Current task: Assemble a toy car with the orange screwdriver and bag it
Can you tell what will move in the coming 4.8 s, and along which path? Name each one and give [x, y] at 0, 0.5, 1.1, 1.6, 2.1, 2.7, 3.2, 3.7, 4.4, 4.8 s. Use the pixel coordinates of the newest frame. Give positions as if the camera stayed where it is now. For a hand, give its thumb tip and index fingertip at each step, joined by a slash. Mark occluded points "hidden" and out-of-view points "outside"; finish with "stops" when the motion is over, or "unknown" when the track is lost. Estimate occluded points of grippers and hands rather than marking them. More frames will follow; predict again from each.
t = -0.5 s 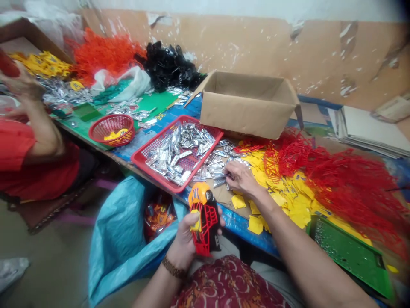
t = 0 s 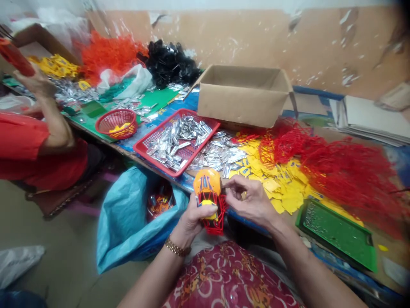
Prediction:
orange, red and black toy car: [209, 200] [207, 204] [205, 207] [204, 204] [212, 204] [216, 187] [213, 184] [209, 186] [224, 218] [228, 216]
chrome plastic trim piece: [227, 186] [223, 198] [217, 193] [219, 193] [227, 196] hidden hidden hidden hidden hidden
chrome plastic trim piece: hidden hidden hidden hidden hidden hidden [178, 158] [208, 150] [242, 193] [251, 197]
right hand: [227, 191]/[224, 192] [219, 202]/[217, 195] [215, 197]/[216, 187] [217, 199]/[218, 189] [226, 201]/[228, 197] [199, 149]/[200, 144] [185, 162]/[184, 161] [213, 153]/[211, 151] [243, 201]/[243, 200] [251, 205]/[238, 204]

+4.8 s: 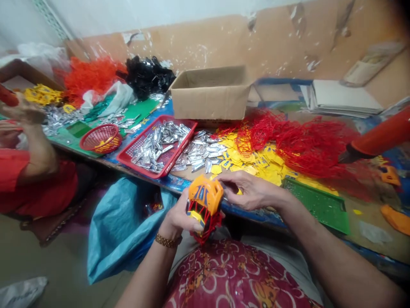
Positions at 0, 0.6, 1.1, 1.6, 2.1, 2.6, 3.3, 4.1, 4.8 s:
orange, red and black toy car: [204, 206] [214, 203] [214, 196] [214, 190] [216, 191] [216, 191] [220, 194] [222, 191] [225, 198]
chrome plastic trim piece: [227, 186] [234, 186] [238, 175] [229, 191] [231, 193] [230, 192] [231, 194] [231, 193] [225, 197]
left hand: [200, 230]/[218, 194] [214, 221]/[218, 192] [211, 199]/[222, 185] [219, 194]/[222, 180] [221, 196]/[222, 179] [222, 194]/[221, 176] [225, 194]/[229, 183] [227, 191]/[228, 179] [222, 191]/[229, 180]
right hand: [228, 193]/[216, 195] [231, 190]/[229, 186] [241, 182]/[240, 178] [233, 196]/[234, 190] [235, 199]/[235, 193] [232, 200]/[234, 195] [233, 200]/[233, 197] [235, 199]/[233, 200] [235, 204]/[238, 183]

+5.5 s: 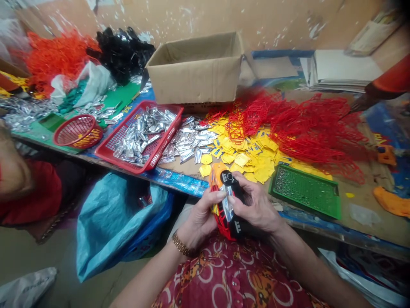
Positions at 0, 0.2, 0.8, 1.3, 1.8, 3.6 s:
orange, red and black toy car: [225, 202] [227, 202] [226, 201] [227, 202] [225, 200] [216, 195]
chrome plastic trim piece: [227, 204] [229, 205] [229, 202] [229, 204] [228, 201] [212, 189]
left hand: [227, 194]/[230, 186] [232, 202]/[229, 183] [237, 206]/[223, 172] [238, 202]/[229, 175] [226, 192]/[224, 173] [214, 183]/[217, 179]
right hand: [226, 198]/[226, 196] [229, 196]/[229, 195] [228, 192]/[227, 195] [228, 191]/[228, 194] [227, 188]/[229, 195] unknown

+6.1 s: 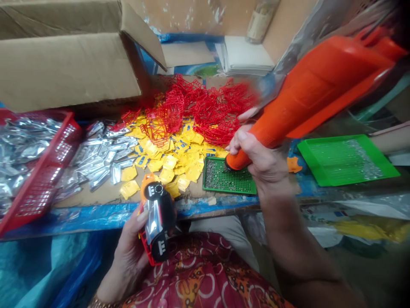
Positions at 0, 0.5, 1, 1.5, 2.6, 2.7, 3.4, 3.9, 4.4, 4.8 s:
orange, red and black toy car: [156, 221] [157, 220] [157, 220] [156, 219] [156, 219] [156, 219] [160, 219] [171, 220] [176, 220] [177, 220]
chrome plastic trim piece: [153, 222] [154, 221] [153, 221] [153, 219] [153, 219] [153, 220] [157, 219] [175, 214] [179, 216] [181, 217]
orange electric screwdriver: hidden [312, 99] [314, 101] [316, 103] [315, 102] [313, 101] [326, 94] [270, 166] hidden hidden
left hand: [149, 214]/[157, 201] [149, 215]/[157, 200] [149, 215]/[157, 199] [149, 211]/[160, 194] [149, 210]/[159, 196] [150, 210]/[158, 195] [153, 212]/[160, 199] [171, 207]/[171, 193] [173, 209]/[175, 194] [176, 209]/[177, 194]

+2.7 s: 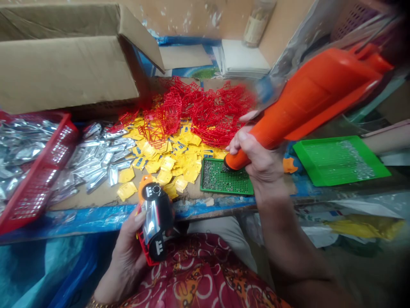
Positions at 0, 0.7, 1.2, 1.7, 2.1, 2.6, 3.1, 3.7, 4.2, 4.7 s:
orange, red and black toy car: [154, 221] [158, 221] [169, 221] [173, 221] [175, 222] [177, 220] stops
chrome plastic trim piece: [151, 222] [155, 221] [173, 216] [177, 217] [179, 218] [181, 215] stops
orange electric screwdriver: [305, 104] [317, 98] [262, 168] hidden hidden hidden hidden hidden hidden hidden
left hand: [148, 211]/[156, 197] [151, 214]/[158, 200] [169, 208]/[169, 195] [171, 210]/[173, 195] [174, 210]/[175, 196] [176, 208]/[175, 193] [176, 206]/[176, 191] [178, 206]/[177, 190] [179, 209]/[178, 187] [177, 208]/[177, 191]
right hand: [239, 133]/[243, 130] [238, 128]/[248, 120] unknown

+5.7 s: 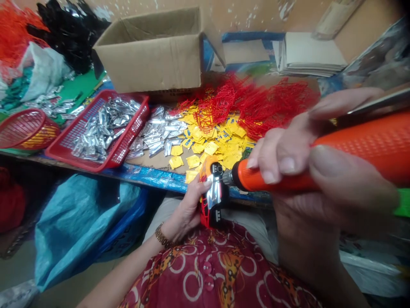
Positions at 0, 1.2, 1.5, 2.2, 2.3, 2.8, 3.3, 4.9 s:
orange, red and black toy car: [212, 192] [214, 207] [215, 204] [213, 196] [215, 196] [215, 193] [214, 194] [213, 191]
chrome plastic trim piece: [214, 192] [212, 204] [213, 201] [211, 192] stops
left hand: [213, 180]/[217, 171] [213, 222]/[217, 190] [214, 217]/[217, 187] [213, 208]/[212, 180] [215, 210]/[214, 179] [213, 206]/[218, 187] [212, 210]/[219, 187] [211, 206]/[216, 185]

